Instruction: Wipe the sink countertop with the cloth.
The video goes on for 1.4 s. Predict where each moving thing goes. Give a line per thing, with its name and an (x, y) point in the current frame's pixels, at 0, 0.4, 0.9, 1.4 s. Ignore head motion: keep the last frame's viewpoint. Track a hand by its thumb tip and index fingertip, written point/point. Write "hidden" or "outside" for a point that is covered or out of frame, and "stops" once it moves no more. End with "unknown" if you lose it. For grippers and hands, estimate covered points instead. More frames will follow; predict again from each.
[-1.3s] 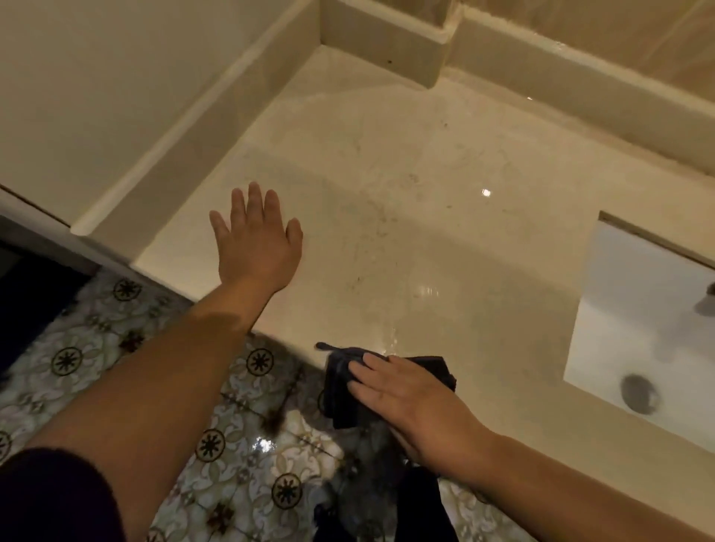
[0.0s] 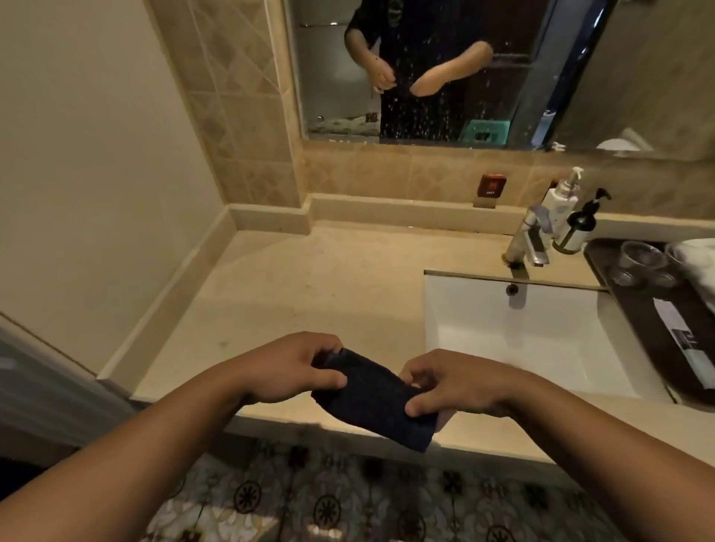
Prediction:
dark blue folded cloth: (377, 399) (362, 326) (356, 365) (352, 364)
left hand: (342, 379)/(329, 377) (328, 333)/(330, 333) (318, 383)/(337, 363) (312, 381)/(334, 362)
right hand: (400, 404)/(399, 397) (391, 325)/(387, 322) (373, 389)/(373, 368) (371, 377)/(373, 371)

